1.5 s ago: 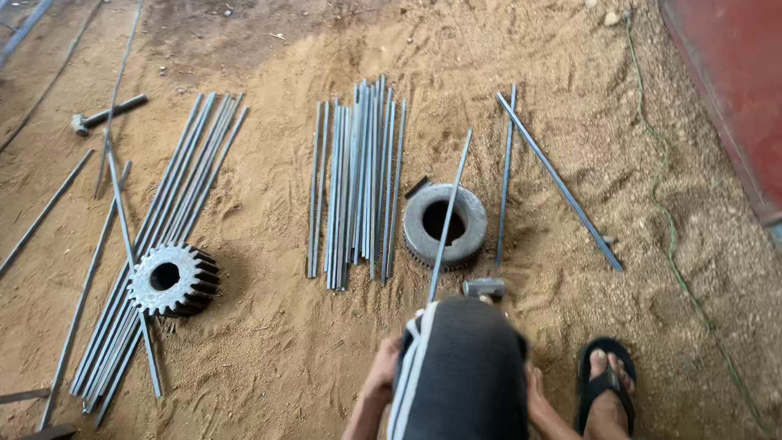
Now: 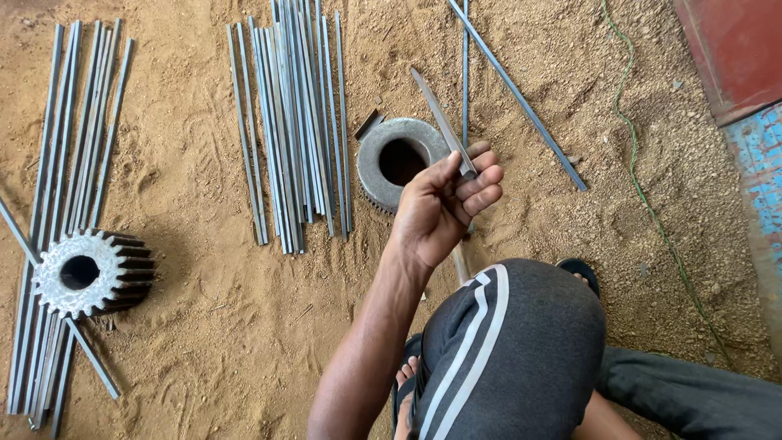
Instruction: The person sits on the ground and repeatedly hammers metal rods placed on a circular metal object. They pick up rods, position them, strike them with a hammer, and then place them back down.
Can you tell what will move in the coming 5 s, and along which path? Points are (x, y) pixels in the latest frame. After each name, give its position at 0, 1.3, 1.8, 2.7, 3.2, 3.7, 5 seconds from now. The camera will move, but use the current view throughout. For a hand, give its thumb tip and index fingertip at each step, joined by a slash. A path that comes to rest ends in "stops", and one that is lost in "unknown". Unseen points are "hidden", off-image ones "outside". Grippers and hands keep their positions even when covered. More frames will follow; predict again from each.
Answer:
hammer with wooden handle: (458, 257) (464, 141) (500, 94) (454, 188) (463, 200) (472, 211) (464, 203)
square steel rod: (442, 122) (418, 157) (412, 160) (420, 159) (420, 166) (442, 103) (415, 151)
left hand: (449, 152)/(481, 146) (372, 277)/(382, 281) (385, 282)/(401, 286) (389, 292)/(410, 296) (417, 218)/(436, 222) (440, 118)/(467, 114) (403, 250)/(412, 260)
right hand: (477, 279)/(484, 262) (462, 177)/(472, 165) (482, 144)/(488, 140) (471, 230)/(481, 222) (475, 242)/(488, 230) stops

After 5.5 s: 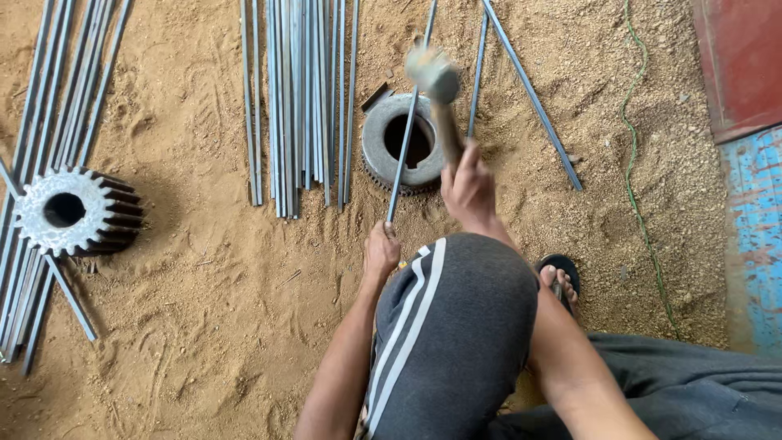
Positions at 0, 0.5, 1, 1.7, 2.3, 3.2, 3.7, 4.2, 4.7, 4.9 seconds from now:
hammer with wooden handle: (445, 120) (463, 169) (469, 200) (459, 181) (499, 99) (461, 171) hidden hidden hidden hidden
square steel rod: (411, 116) (409, 139) (446, 85) (416, 123) (423, 122) (417, 128) (444, 90) stops
left hand: (385, 223)/(392, 237) (392, 212)/(410, 222) (454, 112)/(481, 113) (402, 224)/(414, 227) (393, 229)/(397, 247) (389, 238)/(391, 248) (454, 128)/(479, 128) (464, 115)/(489, 118) (459, 123)/(485, 119) (457, 123)/(485, 115)
right hand: (451, 156)/(460, 145) (463, 224)/(479, 208) (464, 225)/(487, 208) (466, 223)/(477, 211) (483, 143)/(492, 133) (467, 220)/(480, 207) (473, 221)/(488, 207) stops

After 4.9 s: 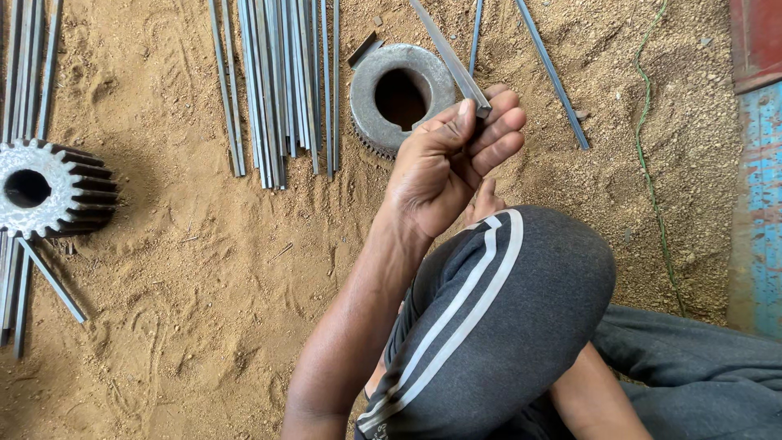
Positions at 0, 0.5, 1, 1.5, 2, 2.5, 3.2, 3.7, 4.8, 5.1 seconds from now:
hammer with wooden handle: hidden (467, 146) (478, 99) (451, 105) (428, 102) (445, 157) (458, 114) (469, 164) (466, 127) (455, 140)
square steel rod: (447, 51) (410, 88) (409, 92) (414, 104) (403, 103) (405, 120) (473, 42) outside (450, 54) (416, 83)
left hand: (462, 103)/(498, 91) (394, 201)/(414, 207) (380, 233)/(387, 236) (391, 254)/(375, 233) (382, 250)/(376, 246) (373, 243)/(373, 248) (469, 90)/(489, 97) (478, 25)/(508, 21) (444, 85)/(467, 89) (389, 205)/(400, 220)
right hand: (474, 204)/(494, 182) (473, 211)/(491, 192) (478, 167)/(491, 147) (464, 154)/(473, 145) (460, 146)/(468, 134) (458, 199)/(465, 185) (477, 175)/(489, 168) (469, 182)/(479, 173) (471, 180)/(480, 173) (471, 187)/(477, 173)

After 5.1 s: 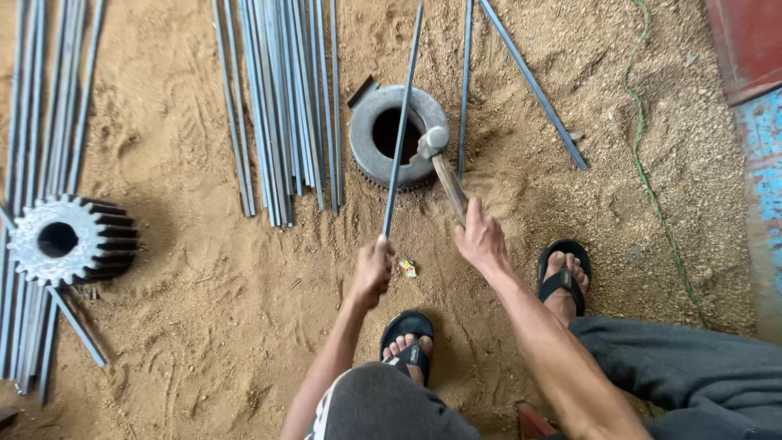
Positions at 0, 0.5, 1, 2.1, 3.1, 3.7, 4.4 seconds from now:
hammer with wooden handle: (445, 174) (453, 99) (438, 121) (442, 188) (442, 170) (449, 189) (456, 210)
square steel rod: (403, 122) (391, 147) (387, 196) (356, 74) (409, 111) (431, 74) (438, 75)
left hand: (382, 241)/(394, 255) (365, 276)/(370, 292) (360, 307)/(368, 319) (375, 226)/(357, 198) (403, 239)/(410, 242) (439, 121)/(470, 120) (440, 121)/(470, 111)
right hand: (464, 220)/(469, 206) (453, 155)/(460, 144) (454, 175)/(462, 161) (464, 225)/(469, 222) (460, 210)/(473, 191) (455, 218)/(472, 194) (456, 215)/(471, 196)

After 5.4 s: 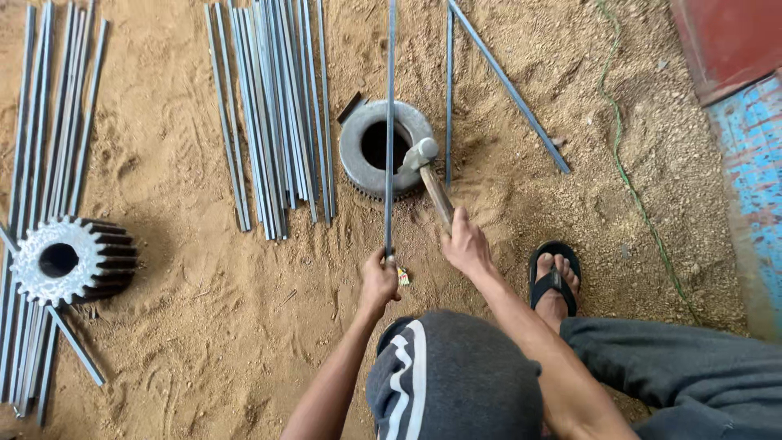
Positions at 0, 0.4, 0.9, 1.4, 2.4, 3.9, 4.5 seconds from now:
hammer with wooden handle: (431, 183) (448, 181) (442, 183) (441, 191) (437, 182) (438, 172) (445, 186)
square steel rod: (390, 128) (456, 51) (459, 77) stops
square steel rod: hidden hidden (300, 118) (307, 111) (345, 124) (385, 136) (398, 87)
left hand: (390, 258)/(390, 248) (412, 195)/(406, 195) (322, 215)/(321, 224) (320, 218)/(320, 233) (379, 190)/(393, 186) (395, 243)/(408, 244) (402, 122)/(426, 116)

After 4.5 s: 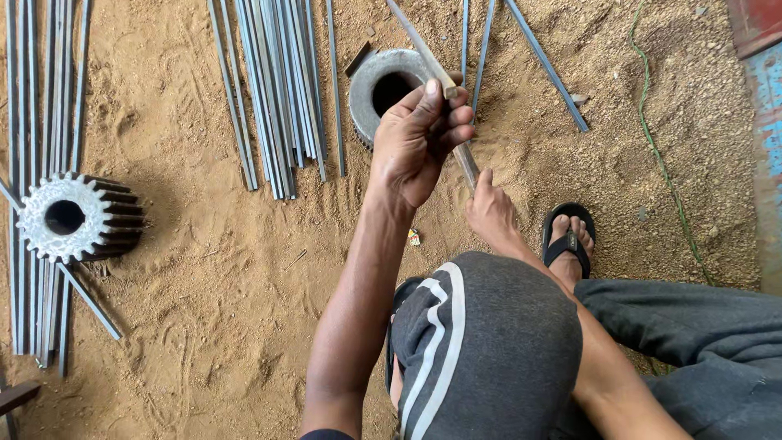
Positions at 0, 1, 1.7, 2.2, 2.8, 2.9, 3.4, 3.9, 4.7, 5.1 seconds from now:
hammer with wooden handle: (464, 159) (456, 144) (439, 90) (436, 114) (456, 134) (454, 135) (460, 132) (465, 156) (467, 159) (457, 134)
square steel rod: (422, 46) (401, 99) (391, 67) (396, 65) (398, 73) (398, 74) (413, 66) (420, 47) (424, 42) (410, 71)
left hand: (429, 84)/(454, 78) (402, 160)/(421, 163) (386, 171)/(397, 184) (387, 178)/(401, 187) (395, 185)/(407, 194) (394, 187)/(406, 200) (418, 115)/(444, 112) (427, 74)/(458, 71) (424, 68)/(449, 81) (410, 122)/(432, 119)
right hand: (475, 196)/(484, 181) (473, 192)/(484, 180) (460, 148)/(466, 132) (470, 165)/(475, 149) (478, 189)/(481, 179) (478, 190)/(481, 179) (472, 188)/(486, 164) (472, 186)/(481, 176) stops

